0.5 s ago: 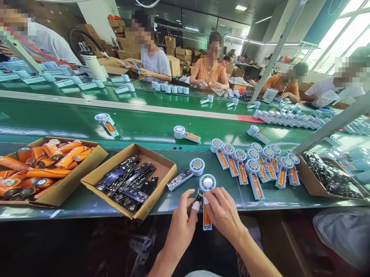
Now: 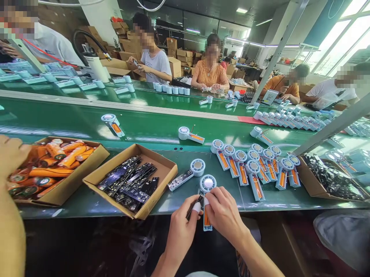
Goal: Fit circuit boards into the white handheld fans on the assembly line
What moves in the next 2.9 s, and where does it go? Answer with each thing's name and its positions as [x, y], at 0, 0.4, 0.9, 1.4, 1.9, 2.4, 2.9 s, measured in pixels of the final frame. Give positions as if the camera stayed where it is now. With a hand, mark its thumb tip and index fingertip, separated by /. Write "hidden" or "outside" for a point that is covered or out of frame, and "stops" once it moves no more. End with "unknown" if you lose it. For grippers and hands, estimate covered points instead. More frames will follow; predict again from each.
narrow black circuit board: [193, 207] [192, 208] [191, 205] [189, 206] [194, 199] [191, 200] [197, 199]
left hand: [197, 205]/[201, 198] [196, 206]/[203, 198] [197, 203]/[203, 201] [191, 205]/[197, 194] [192, 206]/[207, 195] [192, 200]/[193, 188] [194, 206]/[199, 196]
right hand: [211, 198]/[205, 204] [209, 198]/[204, 201] [207, 196]/[199, 197] [211, 207]/[204, 205] [208, 186]/[207, 184] [202, 194]/[199, 195] [206, 197]/[201, 204]

